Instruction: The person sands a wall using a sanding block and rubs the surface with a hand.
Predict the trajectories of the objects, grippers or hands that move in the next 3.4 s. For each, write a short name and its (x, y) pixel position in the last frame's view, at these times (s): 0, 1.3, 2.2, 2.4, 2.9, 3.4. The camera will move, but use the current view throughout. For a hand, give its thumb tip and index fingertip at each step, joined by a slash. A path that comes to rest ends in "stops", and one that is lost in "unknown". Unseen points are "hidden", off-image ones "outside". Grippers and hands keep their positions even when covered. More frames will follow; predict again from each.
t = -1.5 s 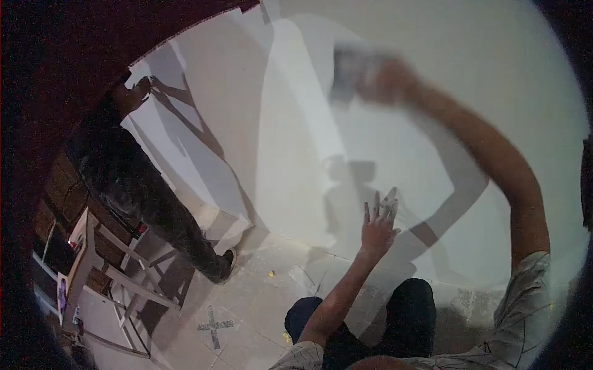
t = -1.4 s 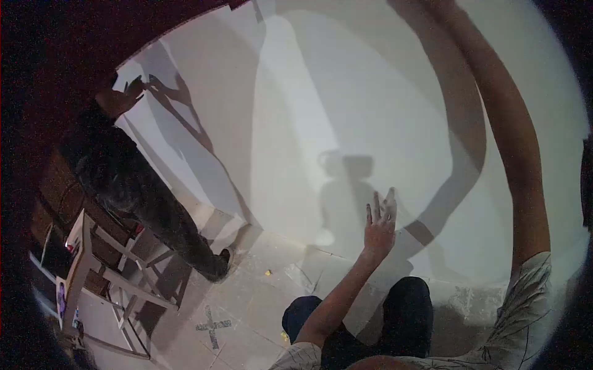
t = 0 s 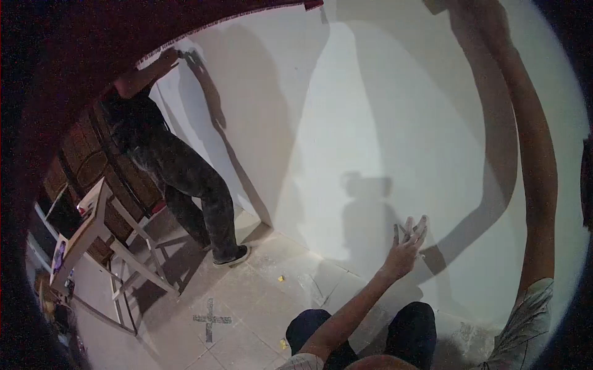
dark gray sanding pad: hidden outside (392, 51) (376, 154) (392, 51) hidden
right hand: (433, 22)/(430, 6) (442, 11)/outside (403, 68)/(394, 54) (385, 154)/(375, 147) (404, 73)/(402, 64) (478, 0)/outside

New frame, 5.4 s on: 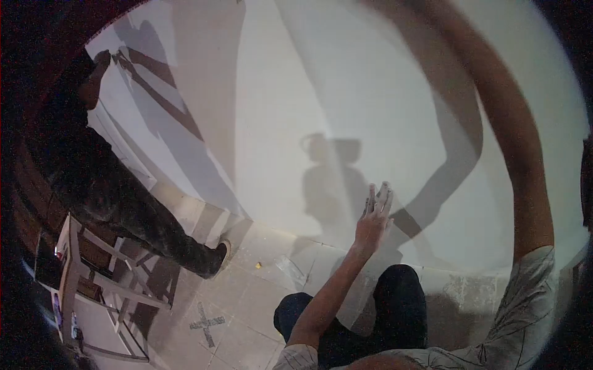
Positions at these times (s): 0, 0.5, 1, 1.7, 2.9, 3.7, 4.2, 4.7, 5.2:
dark gray sanding pad: hidden (308, 145) (325, 128) (361, 93) (235, 53) (329, 131) (348, 130) (259, 84) (379, 70)

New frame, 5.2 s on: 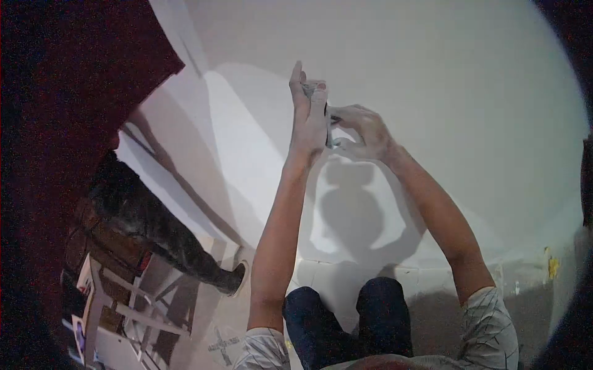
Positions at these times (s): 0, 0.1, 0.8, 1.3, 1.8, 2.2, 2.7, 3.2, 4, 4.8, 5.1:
dark gray sanding pad: (326, 116) (334, 114) (298, 104) (245, 101) (230, 105) (297, 8) outside outside outside (504, 130) (496, 144)
left hand: (317, 82)/(295, 64) (327, 83)/(305, 61) (391, 178)/(396, 133) (300, 134)/(275, 77) (282, 140)/(247, 85) (312, 134)/(311, 139) (334, 93)/(335, 97) (295, 106)/(293, 109) (307, 77)/(309, 76) (315, 76)/(317, 71) (318, 76)/(315, 68)
right hand: (336, 137)/(327, 111) (336, 137)/(327, 110) (320, 106)/(317, 98) (264, 102)/(263, 96) (247, 103)/(248, 101) (318, 29)/(308, 9) outside outside outside (499, 140)/(504, 130) (487, 150)/(490, 148)

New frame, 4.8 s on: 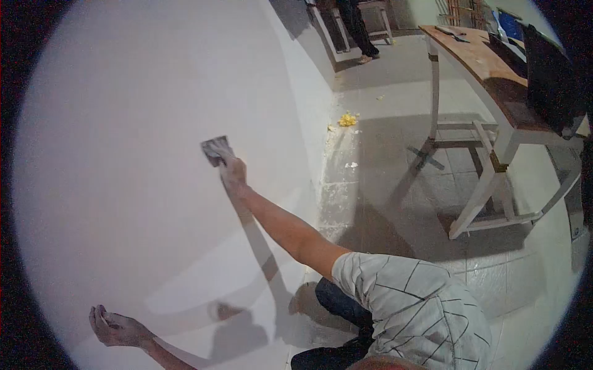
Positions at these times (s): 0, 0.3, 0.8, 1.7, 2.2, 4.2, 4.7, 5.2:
dark gray sanding pad: (216, 151) (224, 166) (219, 166) (198, 204) (227, 144) hidden hidden (343, 196)
right hand: (221, 161)/(217, 151) (225, 178)/(225, 174) (226, 183)/(213, 166) (209, 224)/(199, 218) (230, 160)/(225, 154) unknown

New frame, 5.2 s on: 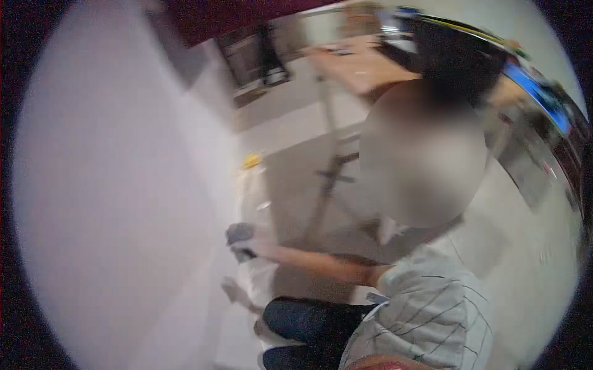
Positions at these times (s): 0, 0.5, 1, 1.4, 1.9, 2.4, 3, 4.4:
dark gray sanding pad: (241, 242) (192, 291) (186, 342) outside hidden hidden hidden hidden
right hand: (228, 251)/(222, 238) (187, 289)/(182, 285) (186, 337)/(181, 344) (168, 358)/(147, 362) (139, 361)/(121, 359) (136, 340)/(126, 345) stops

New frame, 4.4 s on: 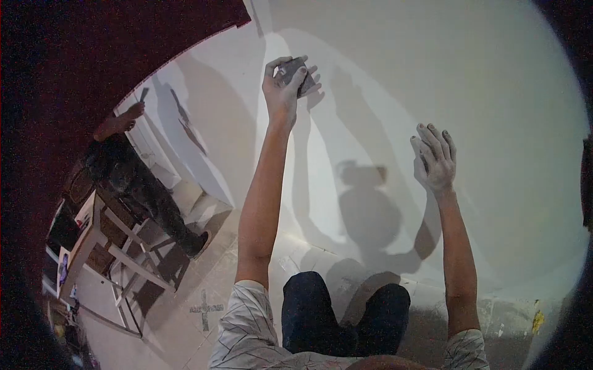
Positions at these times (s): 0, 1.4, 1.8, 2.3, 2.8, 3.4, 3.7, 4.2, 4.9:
dark gray sanding pad: (297, 77) (294, 140) (287, 134) (302, 24) (309, 24) (310, 23) (321, 59) (344, 85) (346, 125)
left hand: (302, 68)/(291, 57) (291, 123)/(297, 119) (285, 122)/(278, 117) (301, 37)/(289, 22) (310, 30)/(308, 6) (311, 31)/(305, 8) (318, 60)/(309, 37) (332, 82)/(339, 57) (339, 123)/(353, 106)

